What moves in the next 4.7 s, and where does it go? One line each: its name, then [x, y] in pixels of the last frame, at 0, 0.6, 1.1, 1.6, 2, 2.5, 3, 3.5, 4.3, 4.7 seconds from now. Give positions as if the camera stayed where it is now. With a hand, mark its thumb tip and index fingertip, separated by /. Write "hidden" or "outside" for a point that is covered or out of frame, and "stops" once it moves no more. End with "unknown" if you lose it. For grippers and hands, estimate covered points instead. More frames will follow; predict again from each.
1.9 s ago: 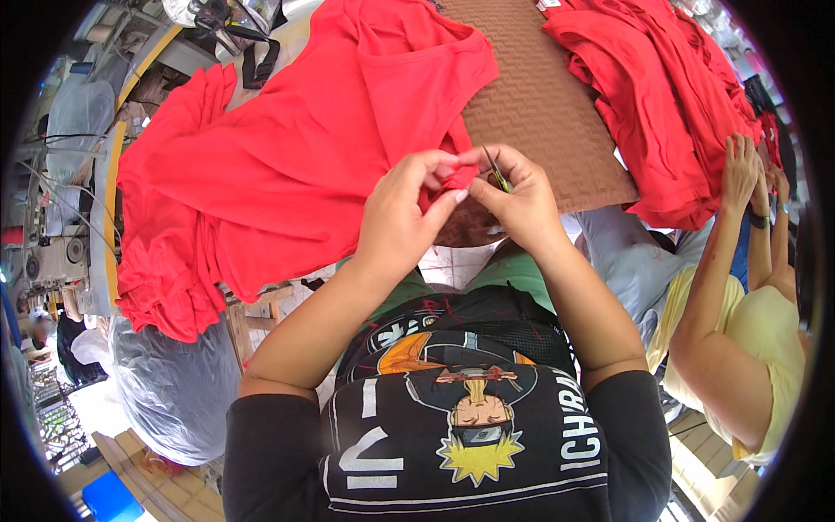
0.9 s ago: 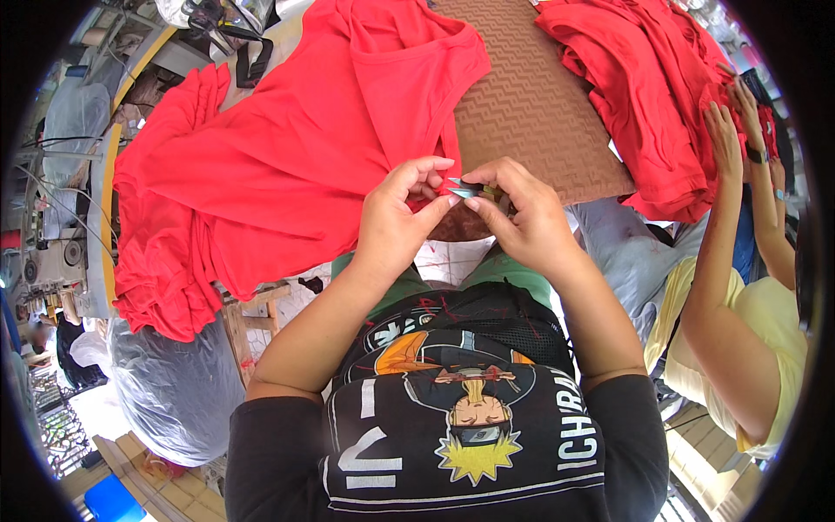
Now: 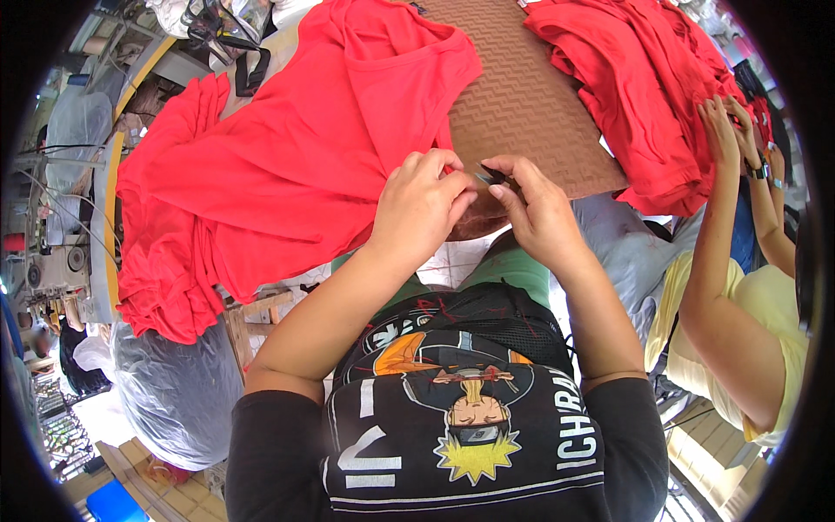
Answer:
red sleeveless shirt: [324, 146] [323, 146] [310, 108] [321, 137] [328, 48] [327, 130] [327, 130] [342, 130] [348, 134] [346, 136]
small thread snips: [494, 177] [465, 193] [532, 134] outside outside [540, 124] [576, 138] [525, 169] [531, 182] [494, 194]
left hand: [464, 199]/[464, 179] [443, 182]/[446, 178] [441, 77]/[430, 51] [396, 43]/[393, 48] [241, 77]/[220, 64] outside outside [456, 188]/[459, 165] [459, 196]/[460, 190] [459, 192]/[457, 188]
right hand: [496, 190]/[492, 167] [468, 200]/[471, 188] [491, 131]/[505, 118] outside outside [524, 128]/[531, 122] [557, 137]/[562, 131] [504, 176]/[518, 167] [516, 184]/[527, 173] [494, 207]/[489, 193]

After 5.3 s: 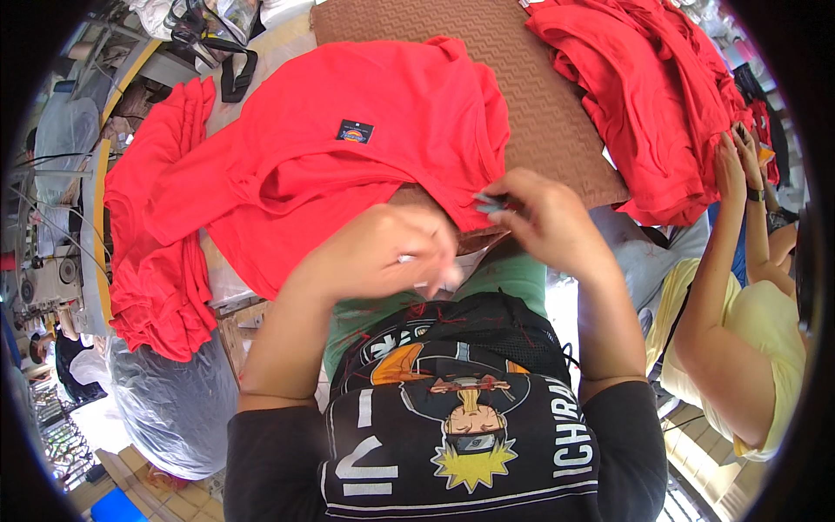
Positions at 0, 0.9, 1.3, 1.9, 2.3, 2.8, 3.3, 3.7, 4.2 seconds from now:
red sleeveless shirt: [337, 147] outside outside [444, 107] [446, 95] [447, 104] [445, 97] stops
small thread snips: [497, 204] hidden [753, 135] [559, 197] [531, 198] [634, 145] [623, 132] [578, 159] [479, 189]

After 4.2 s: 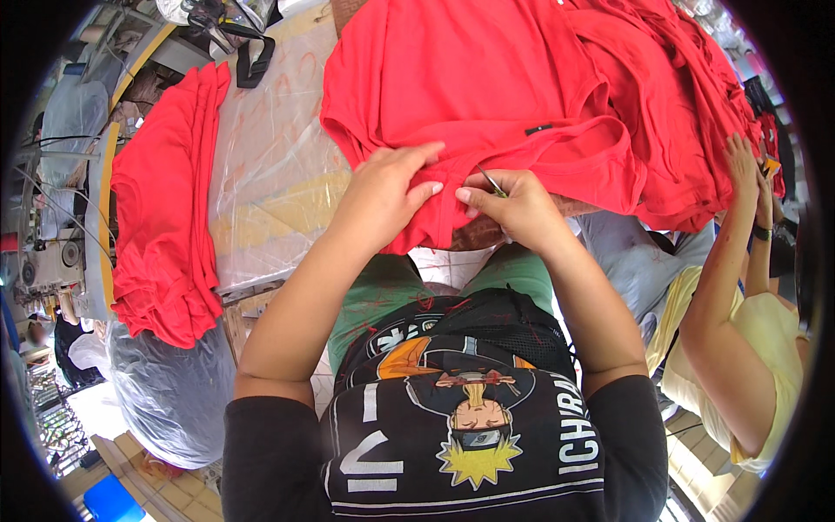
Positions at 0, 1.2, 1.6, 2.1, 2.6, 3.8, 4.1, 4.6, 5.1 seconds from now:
small thread snips: [494, 185] [496, 179] [497, 180] [503, 191] [491, 190] [491, 185] [490, 186] [483, 189] [512, 169]
left hand: [436, 188]/[438, 150] [456, 174]/[458, 170] [465, 195]/[467, 180] [463, 186]/[454, 189] [464, 185]/[458, 190] [444, 219]/[443, 203] [441, 201]/[438, 194] [445, 182]/[445, 179] [378, 279]/[365, 271]
right hand: [460, 192]/[462, 200] [476, 183]/[478, 177] [481, 186]/[486, 173] [496, 205]/[502, 183] [491, 196]/[492, 185] [491, 193]/[489, 181] [491, 193]/[490, 177] [485, 199]/[483, 178] [515, 178]/[511, 160]

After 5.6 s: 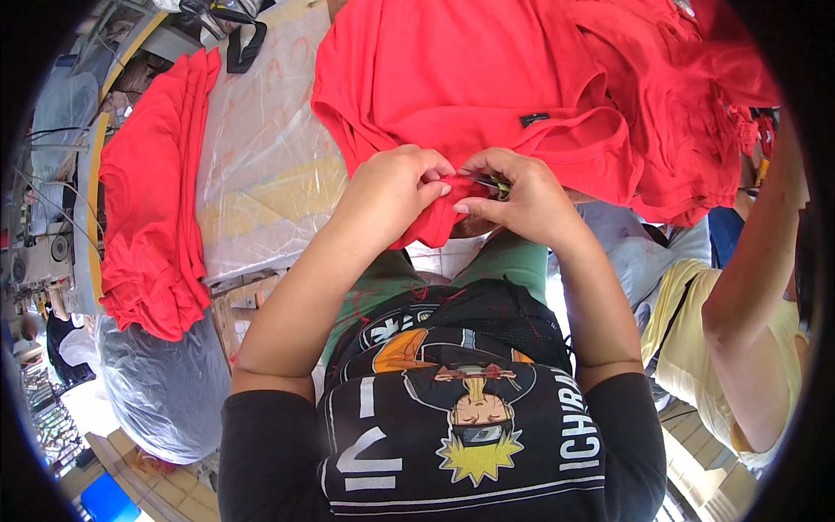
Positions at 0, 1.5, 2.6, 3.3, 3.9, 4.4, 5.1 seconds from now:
small thread snips: [489, 183] [503, 182] [474, 202] [487, 193] [518, 179] [531, 170] [516, 163]
left hand: [441, 189]/[442, 169] [452, 180]/[444, 171] [445, 204]/[452, 182] [448, 189]/[448, 184] [418, 322]/[393, 306] [444, 192]/[454, 168] [447, 191]/[455, 180]
right hand: [463, 206]/[473, 172] [461, 195]/[466, 175] [479, 210]/[473, 189] [485, 204]/[489, 188] [509, 195]/[510, 165] [492, 176]/[494, 168] [497, 173]/[502, 147]

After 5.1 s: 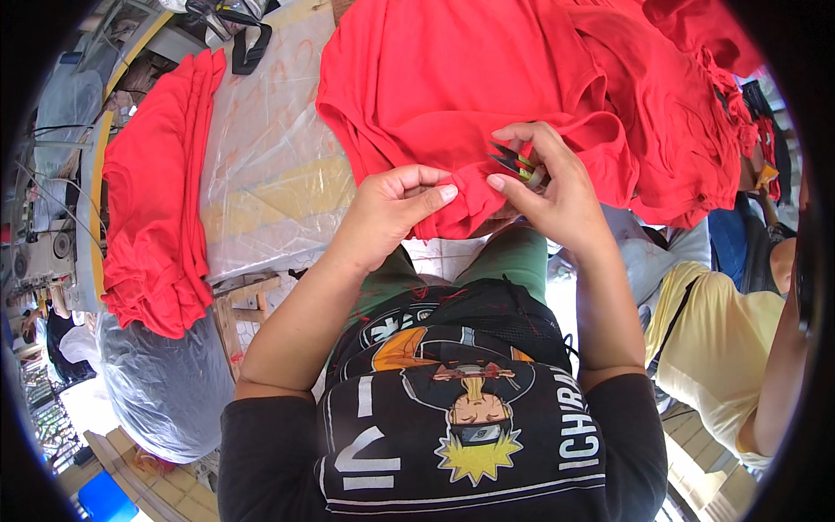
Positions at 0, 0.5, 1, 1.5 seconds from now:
small thread snips: [518, 164] [500, 187] [500, 181] [495, 188]
left hand: [450, 191]/[457, 181] [455, 193]/[462, 182] [461, 200]/[466, 184] [465, 204]/[469, 190]
right hand: [499, 174]/[504, 148] [501, 199]/[496, 174] [507, 193]/[503, 169] [505, 196]/[499, 175]

